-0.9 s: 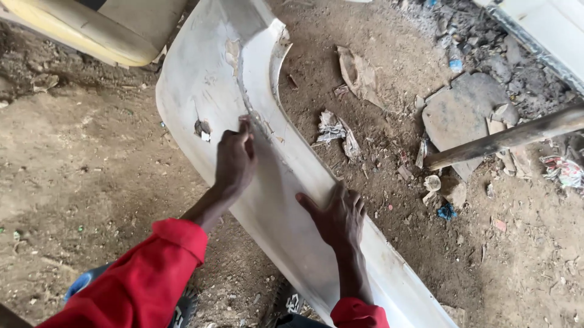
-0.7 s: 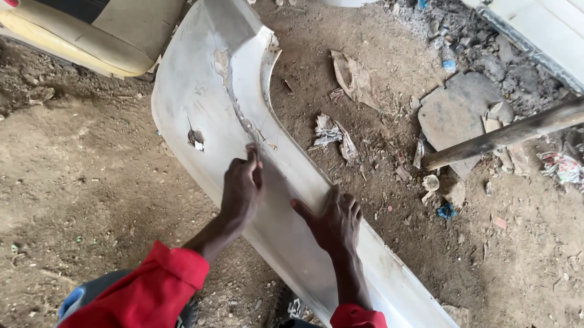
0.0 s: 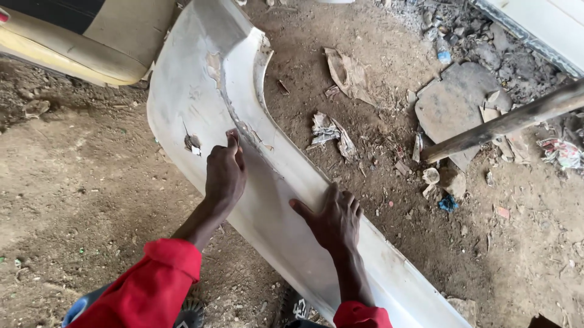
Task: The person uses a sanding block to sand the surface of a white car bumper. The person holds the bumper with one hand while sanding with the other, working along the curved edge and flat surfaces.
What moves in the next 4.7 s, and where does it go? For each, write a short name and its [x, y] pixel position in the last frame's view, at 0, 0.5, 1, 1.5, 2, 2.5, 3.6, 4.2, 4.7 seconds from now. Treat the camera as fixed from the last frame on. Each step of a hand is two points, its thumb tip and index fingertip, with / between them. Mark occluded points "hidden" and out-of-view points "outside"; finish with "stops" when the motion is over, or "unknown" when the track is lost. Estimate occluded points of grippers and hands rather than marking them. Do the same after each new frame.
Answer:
small sanding block: [232, 136] [233, 135] [233, 132] [237, 129] [235, 135] [235, 135] [249, 153] [241, 150] [241, 146]
left hand: [241, 153]/[237, 141] [243, 154]/[242, 149] [240, 148]/[240, 142] [246, 149]/[242, 138] [242, 155]/[238, 147] [244, 152]/[240, 142] [255, 165]/[250, 158] [249, 160]/[246, 153] [249, 158]/[245, 150]

